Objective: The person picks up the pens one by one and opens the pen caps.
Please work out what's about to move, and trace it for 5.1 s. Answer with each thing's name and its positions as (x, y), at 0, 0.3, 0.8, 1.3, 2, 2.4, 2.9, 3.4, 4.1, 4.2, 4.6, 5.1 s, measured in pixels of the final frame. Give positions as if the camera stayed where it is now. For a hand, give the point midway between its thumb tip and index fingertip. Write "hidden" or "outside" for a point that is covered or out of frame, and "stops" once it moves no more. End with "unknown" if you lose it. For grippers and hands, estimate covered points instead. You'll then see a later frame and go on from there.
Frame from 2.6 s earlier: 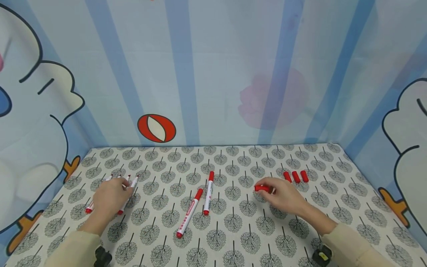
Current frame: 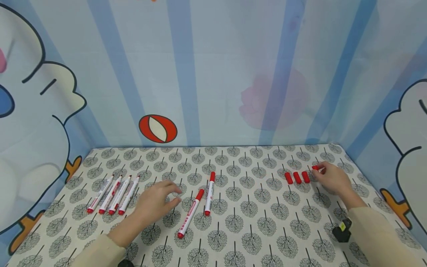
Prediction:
red marker cap: (318, 168) (317, 171) (316, 173) (315, 173) (314, 173) hidden hidden hidden (315, 177) stops
left hand: (183, 192) (185, 193) (187, 195) (188, 195) (187, 194) (187, 195) (190, 198) (193, 201) (194, 204) stops
right hand: (306, 167) (307, 171) (307, 173) (307, 172) (308, 171) (304, 166) (291, 162) (278, 164) (266, 169) (265, 170) (263, 171) (262, 172)

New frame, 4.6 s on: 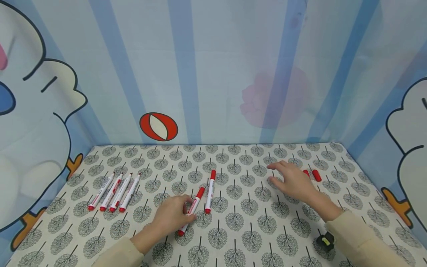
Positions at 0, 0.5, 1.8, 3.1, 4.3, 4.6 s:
white marker with red end: (190, 214) (190, 213) (189, 190) (205, 190) (213, 190) (213, 191)
red marker cap: (201, 192) (202, 193) (209, 181) (227, 188) (237, 189) (237, 189)
left hand: (196, 204) (195, 205) (192, 187) (207, 187) (212, 187) (213, 188)
right hand: (264, 170) (263, 171) (252, 174) (232, 182) (230, 187) (230, 187)

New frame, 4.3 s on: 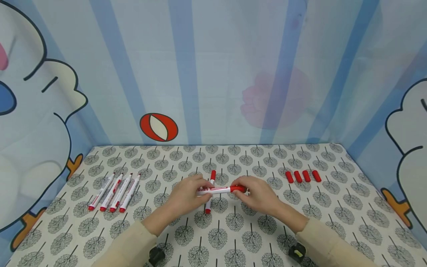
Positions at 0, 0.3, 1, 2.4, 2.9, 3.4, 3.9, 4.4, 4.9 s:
white marker with red end: (213, 191) (214, 191) (214, 190) (185, 187) (171, 181) (156, 179) (146, 177) (144, 182) (143, 188)
red marker cap: (238, 189) (238, 189) (238, 189) (260, 177) (266, 175) stops
left hand: (212, 188) (213, 188) (213, 187) (185, 184) (171, 179) (158, 177) (150, 176) (148, 182) (147, 188)
right hand: (230, 187) (230, 187) (230, 186) (253, 175) (258, 173) (260, 173) stops

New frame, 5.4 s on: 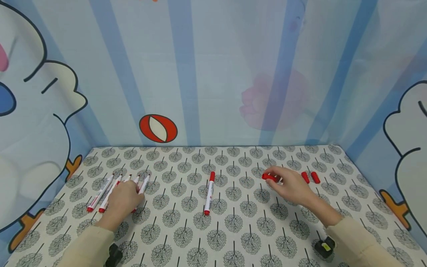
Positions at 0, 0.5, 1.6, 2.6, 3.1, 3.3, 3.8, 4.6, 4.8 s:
red marker cap: (268, 177) (268, 176) (278, 172) (311, 163) (323, 163) (325, 165) (326, 171) stops
left hand: (144, 193) (144, 193) (159, 179) (176, 181) (183, 183) (186, 183) (193, 183) (196, 185) (197, 184)
right hand: (260, 175) (260, 175) (269, 171) (301, 161) (312, 161) (314, 164) (316, 171) stops

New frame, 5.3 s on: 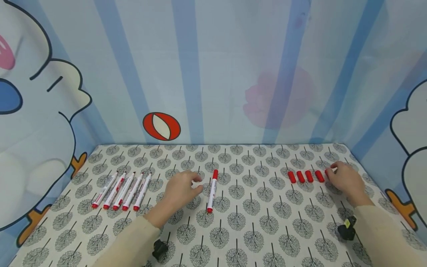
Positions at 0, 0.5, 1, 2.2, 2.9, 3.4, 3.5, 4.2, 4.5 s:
white marker with red end: (212, 195) (212, 195) (212, 195) (210, 192) (208, 189) (208, 185) (208, 184) (213, 185) (215, 186)
red marker cap: (216, 174) (216, 174) (216, 174) (219, 176) (223, 178) (226, 177) (228, 176) (234, 181) (238, 183)
left hand: (203, 180) (209, 182) (212, 183) (212, 189) (209, 187) (208, 182) (209, 182) (213, 182) (215, 184)
right hand: (321, 167) (302, 161) (288, 159) (266, 166) (264, 170) (260, 171) (258, 171) (246, 175) (241, 177)

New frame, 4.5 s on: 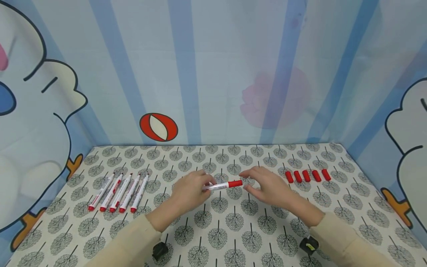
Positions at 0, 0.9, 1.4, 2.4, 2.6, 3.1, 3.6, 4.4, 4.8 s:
white marker with red end: (213, 187) (217, 188) (218, 188) (219, 188) (220, 188) (203, 186) (199, 186) (185, 188) (176, 185)
red marker cap: (236, 183) (240, 185) (242, 184) (242, 185) (244, 185) (261, 177) stops
left hand: (213, 184) (216, 185) (217, 185) (214, 187) (214, 187) (199, 184) (195, 185) (183, 187) (175, 185)
right hand: (239, 178) (234, 183) (233, 184) (234, 183) (235, 184) (253, 175) stops

